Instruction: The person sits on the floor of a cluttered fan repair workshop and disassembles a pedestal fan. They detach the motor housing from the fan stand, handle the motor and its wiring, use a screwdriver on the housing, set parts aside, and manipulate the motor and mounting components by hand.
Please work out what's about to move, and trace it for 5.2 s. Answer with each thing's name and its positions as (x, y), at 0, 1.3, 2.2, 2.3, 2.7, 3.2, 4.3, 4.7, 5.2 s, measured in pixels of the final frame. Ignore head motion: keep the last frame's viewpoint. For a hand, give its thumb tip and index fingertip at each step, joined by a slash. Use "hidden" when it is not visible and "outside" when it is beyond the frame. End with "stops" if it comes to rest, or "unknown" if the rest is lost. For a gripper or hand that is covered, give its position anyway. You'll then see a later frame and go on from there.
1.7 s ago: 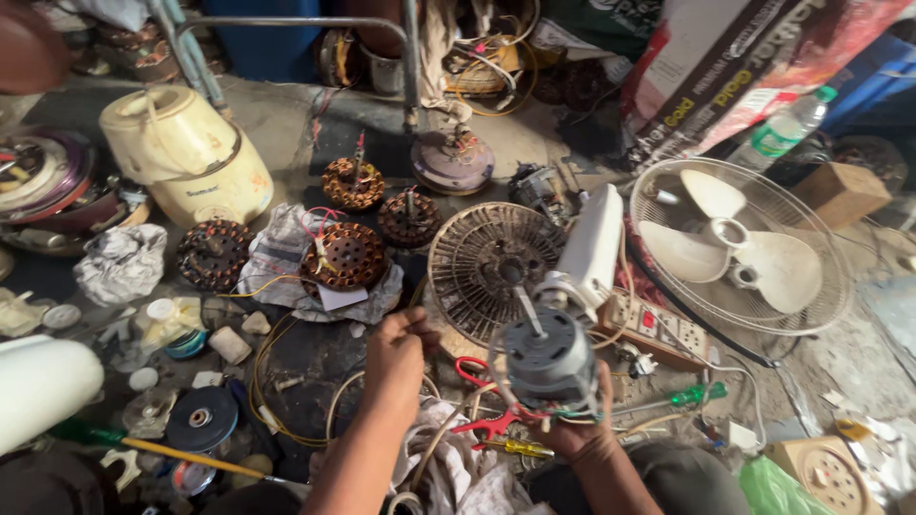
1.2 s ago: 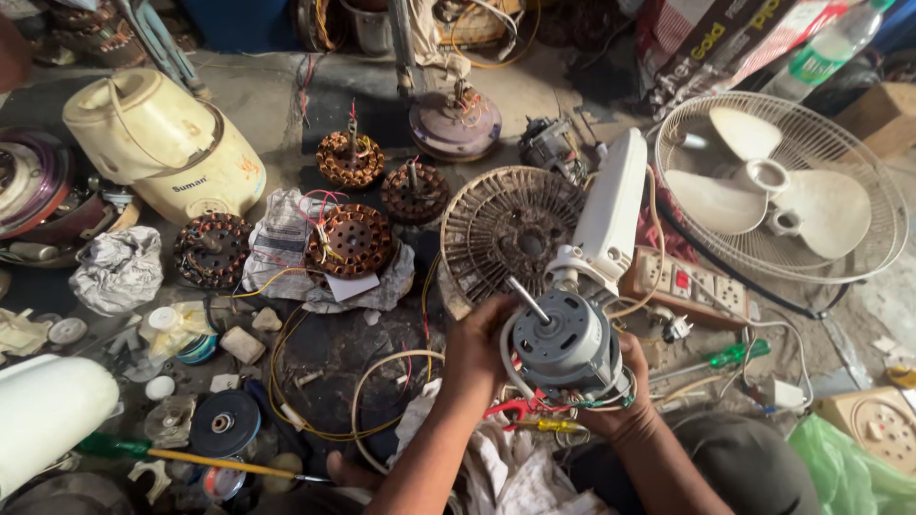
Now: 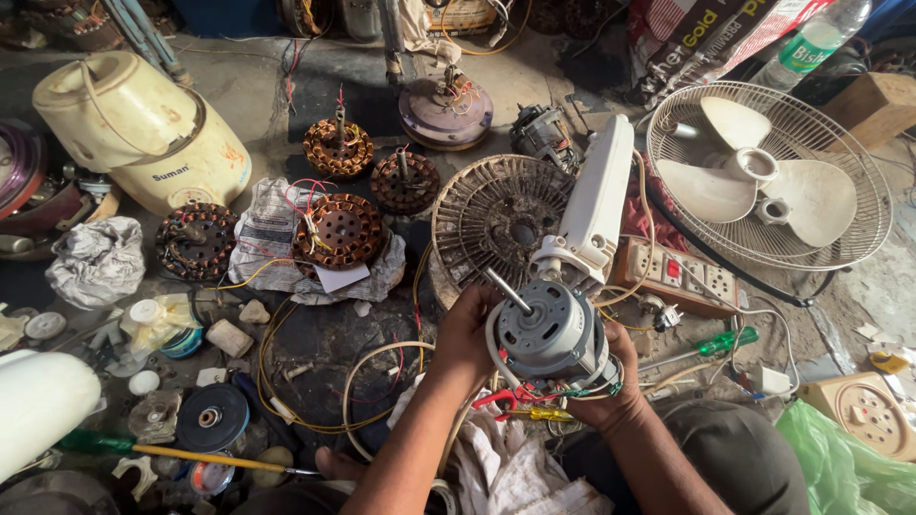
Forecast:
fan motor with white stand arm: (555, 313) (579, 306) (574, 303) (576, 307) (567, 313) stops
left hand: (513, 313)/(508, 304) (522, 311)/(520, 305) (526, 317)/(536, 303) (523, 322)/(534, 310) (518, 317)/(534, 310) (511, 320)/(528, 304) (518, 317)/(532, 308) stops
right hand: (600, 324)/(548, 317) (658, 316)/(605, 304) (636, 317)/(595, 303) (635, 321)/(595, 306) (625, 316)/(576, 305) stops

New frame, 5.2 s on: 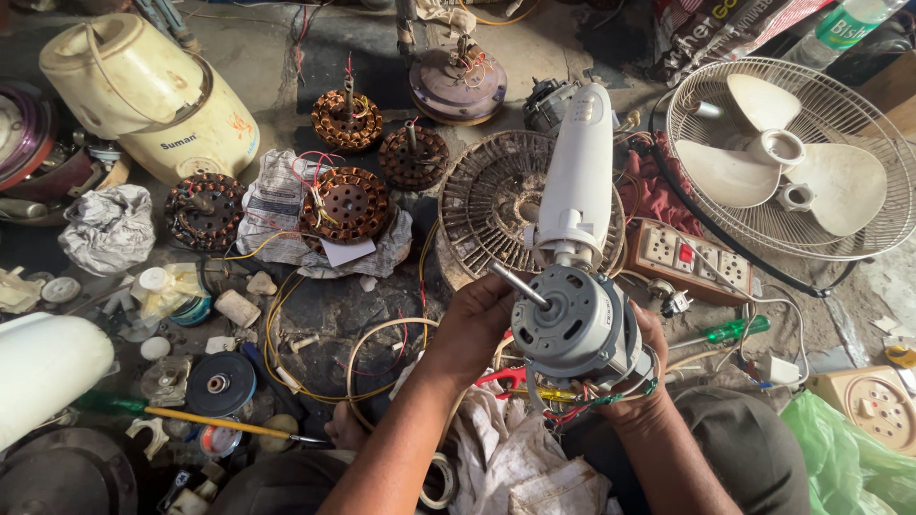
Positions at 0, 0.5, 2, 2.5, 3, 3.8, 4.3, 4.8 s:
fan motor with white stand arm: (570, 299) (573, 295) (572, 295) (565, 295) (533, 272) (454, 242) stops
stained off-white rag: (527, 461) (527, 461) (527, 461) (527, 461) (527, 461) (527, 461) (527, 461) outside
left hand: (524, 292)/(541, 285) (527, 289)/(540, 285) (526, 294)/(544, 279) (520, 294)/(537, 279) (475, 279)/(508, 271) (352, 245)/(414, 220) stops
right hand: (633, 302)/(578, 290) (634, 307)/(591, 284) (634, 299)/(582, 284) (630, 302)/(575, 289) (602, 265)/(564, 278) (541, 389)/(541, 380) (535, 386)/(537, 380) outside/(559, 483)

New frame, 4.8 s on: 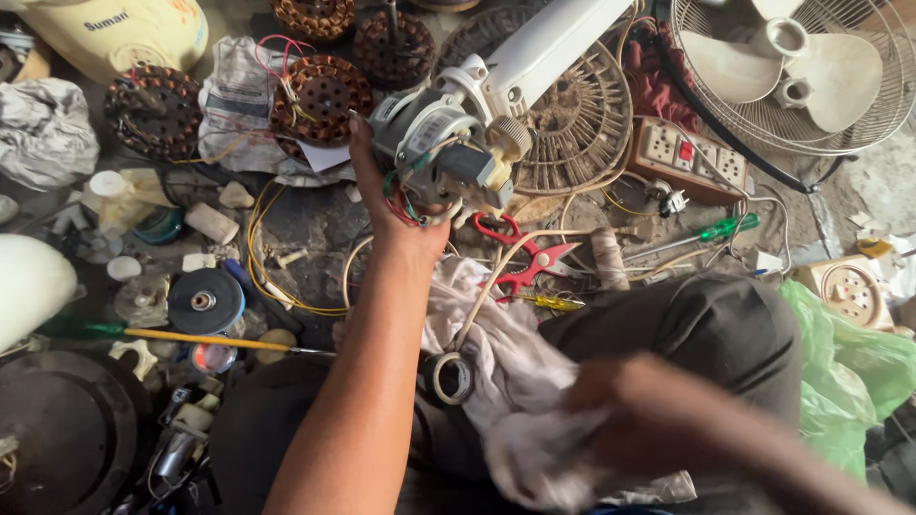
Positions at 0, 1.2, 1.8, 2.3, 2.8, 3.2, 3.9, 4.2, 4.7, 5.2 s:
fan motor with white stand arm: (455, 132) (458, 125) (452, 135) (440, 148) (436, 150) (441, 149) stops
green-handled screwdriver with yellow shaft: hidden hidden (526, 296) (587, 176) (565, 167) (559, 169) (554, 146) (547, 150) (553, 143) (551, 144)
stained off-white rag: (541, 443) (693, 210) stops
large white cloth: (469, 318) (478, 329) (497, 336) stops
left hand: (350, 126)/(413, 103) (357, 122)/(412, 103) (348, 131)/(416, 104) (356, 144)/(395, 131) (354, 144)/(394, 130) (357, 143)/(401, 126) (347, 148)/(406, 126) (346, 146)/(411, 120) (353, 148)/(410, 123) (356, 142)/(412, 120)
right hand: (603, 425)/(566, 367) (393, 248)/(364, 250) (503, 303)/(524, 259) (571, 197)/(647, 145) (555, 187)/(620, 137) (545, 189)/(600, 120) (554, 174)/(594, 86) (553, 173)/(593, 81) (549, 168)/(593, 77) (561, 171)/(614, 71)

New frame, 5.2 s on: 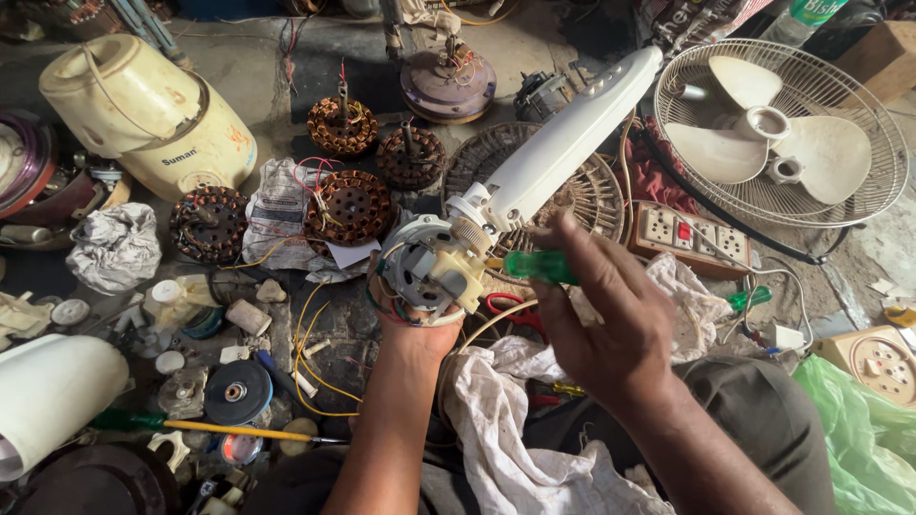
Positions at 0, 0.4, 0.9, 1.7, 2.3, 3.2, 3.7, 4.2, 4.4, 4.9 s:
fan motor with white stand arm: (452, 246) (457, 244) (456, 242) (483, 236) (486, 238) (488, 232) (498, 230) (500, 232) (500, 232) (508, 244)
green-handled screwdriver with yellow shaft: (530, 265) (540, 258) (535, 264) (546, 262) (535, 266) (602, 281) (584, 344) (580, 332) (574, 337) (541, 335)
left hand: (374, 248)/(422, 226) (379, 245)/(420, 222) (382, 244)/(431, 223) (391, 254)/(446, 215) (400, 257)/(450, 220) (401, 261)/(450, 214) (423, 264)/(457, 228) (429, 267)/(459, 230) (427, 274)/(464, 234) (419, 263)/(459, 230)
right hand: (543, 283)/(571, 212) (562, 272)/(585, 201) (544, 279)/(560, 216) (587, 297)/(542, 261) (567, 296)/(546, 267) (613, 280)/(607, 275) (582, 370)/(591, 325) (576, 356)/(586, 314) (568, 357)/(574, 319) (593, 386)/(561, 342)

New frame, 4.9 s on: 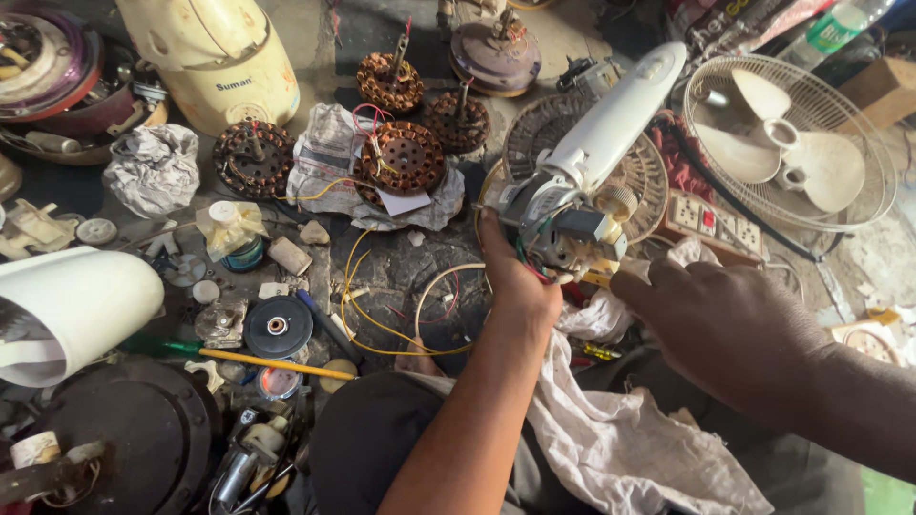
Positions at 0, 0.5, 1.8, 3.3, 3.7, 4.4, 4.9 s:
green-handled screwdriver with yellow shaft: (607, 282) (624, 307) (632, 256) (613, 232) (626, 226) (624, 235) (619, 251)
left hand: (479, 214)/(516, 188) (481, 230)/(517, 208) (499, 207)/(538, 203) (496, 211)/(535, 202) (505, 209)/(542, 206) (508, 211)/(541, 201) (504, 199)/(536, 198)
right hand: (656, 328)/(627, 288) (642, 330)/(646, 315) (635, 272)/(630, 243) (644, 248)/(660, 230) (678, 267)/(632, 244) (676, 273)/(595, 238) (646, 279)/(617, 234)

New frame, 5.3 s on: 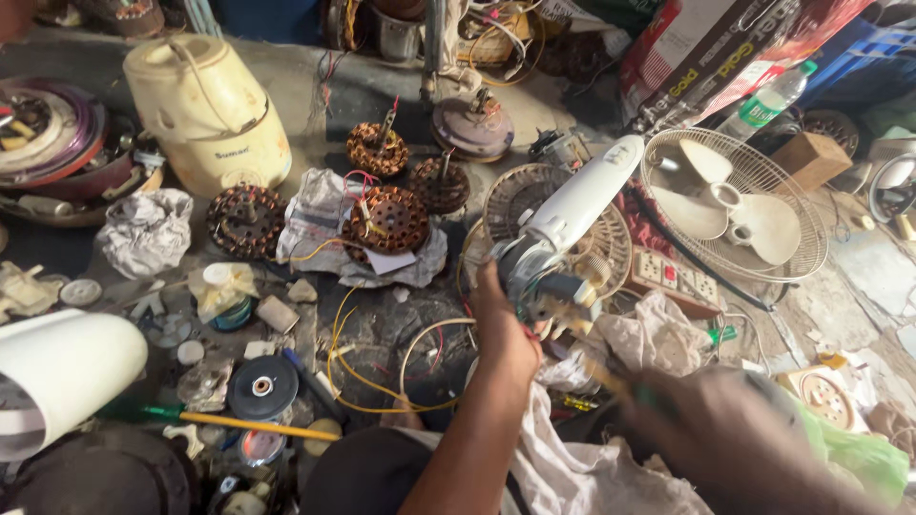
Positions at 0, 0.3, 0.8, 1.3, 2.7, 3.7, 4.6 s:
fan motor with white stand arm: (547, 263) (543, 261) (522, 272) (515, 269) (507, 264) (522, 255) (500, 263)
left hand: (485, 253)/(511, 258) (477, 261)/(502, 260) (451, 268)/(483, 268) (438, 258)/(489, 259) (447, 275)/(485, 273) (440, 279)/(494, 271) (437, 280)/(495, 286)
right hand: (630, 410)/(622, 375) (628, 472)/(618, 441) (585, 308)/(585, 279) (574, 236)/(564, 233) (562, 249)/(553, 249) (550, 232)/(543, 231) (493, 209)/(508, 205)

